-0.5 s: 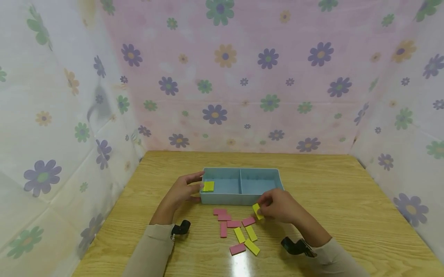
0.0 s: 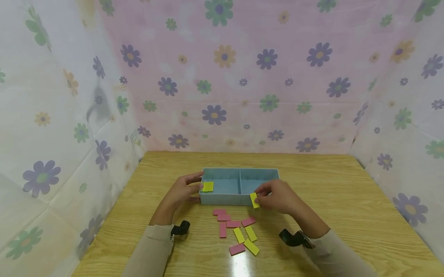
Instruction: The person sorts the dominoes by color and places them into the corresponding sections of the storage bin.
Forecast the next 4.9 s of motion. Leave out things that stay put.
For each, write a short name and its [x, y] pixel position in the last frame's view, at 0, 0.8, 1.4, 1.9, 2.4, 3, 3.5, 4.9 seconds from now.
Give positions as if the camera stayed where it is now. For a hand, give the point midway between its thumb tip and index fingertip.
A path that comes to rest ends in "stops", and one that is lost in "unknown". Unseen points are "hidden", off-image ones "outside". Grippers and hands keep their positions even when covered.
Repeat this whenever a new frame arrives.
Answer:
yellow domino: [255, 201] [248, 182] [240, 177] [234, 175] [228, 172] [225, 172] [221, 175] [217, 183]
right hand: [259, 199] [253, 180] [245, 175] [238, 173] [233, 170] [229, 170] [226, 173] [222, 183]

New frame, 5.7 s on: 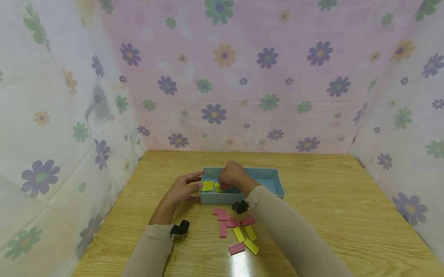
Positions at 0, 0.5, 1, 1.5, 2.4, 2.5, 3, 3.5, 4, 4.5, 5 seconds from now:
yellow domino: [252, 246] [252, 246] [252, 246] [252, 246] [252, 246] [252, 246] [252, 246] [252, 246] [252, 246] [252, 246] [255, 236]
right hand: [223, 183] [220, 181] [220, 178] [220, 178] [238, 183] [240, 186] [254, 206] [261, 219] [261, 227] [257, 237] [260, 231]

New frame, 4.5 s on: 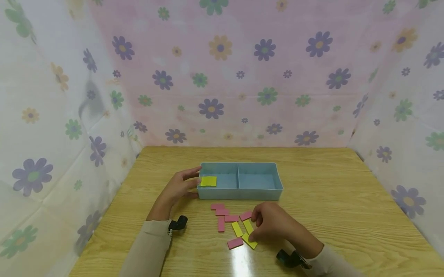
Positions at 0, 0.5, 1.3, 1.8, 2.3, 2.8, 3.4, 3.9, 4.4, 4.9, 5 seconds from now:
yellow domino: [248, 227] [253, 223] [260, 219] [264, 217] [265, 216] [263, 214] [259, 205] [253, 192] [247, 183] [239, 174] [238, 174]
yellow domino: [250, 241] [253, 232] [258, 226] stops
right hand: [255, 232] [259, 227] [264, 221] [266, 219] [267, 216] [267, 213] [263, 203] [258, 190] [251, 180] [244, 172] [242, 171]

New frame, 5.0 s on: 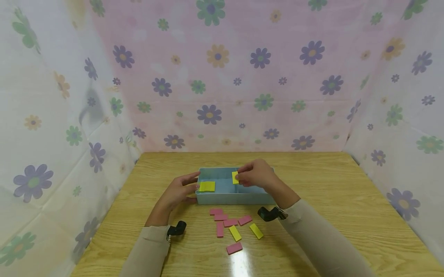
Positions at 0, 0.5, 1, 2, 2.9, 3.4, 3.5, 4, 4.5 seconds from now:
yellow domino: [236, 178] [230, 176] [225, 176] [221, 181] [222, 186] [222, 187] [222, 186] [219, 186] [217, 186]
right hand: [240, 175] [234, 174] [229, 175] [225, 180] [225, 176] [218, 171] stops

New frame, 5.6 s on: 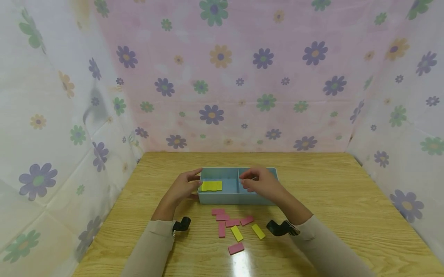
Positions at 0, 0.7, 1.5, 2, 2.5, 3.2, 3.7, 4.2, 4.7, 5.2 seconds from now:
yellow domino: [258, 232] [258, 232] [258, 232] [259, 231] [258, 231] [253, 218] [247, 202] [241, 188] [237, 178] [234, 176]
right hand: [244, 180] [262, 212] [262, 227] [260, 230] [258, 230] [256, 215] [252, 199] [247, 184] [241, 174] [238, 172]

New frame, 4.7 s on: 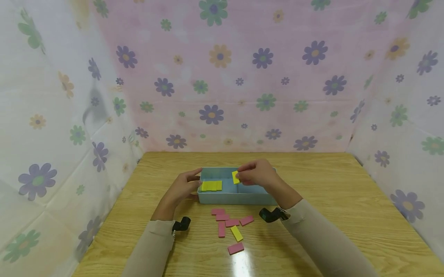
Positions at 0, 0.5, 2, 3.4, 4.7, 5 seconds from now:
yellow domino: [237, 178] [234, 176] [227, 178] [228, 187] [223, 185] [223, 185]
right hand: [241, 174] [238, 172] [231, 175] [220, 169] [222, 170] [227, 181]

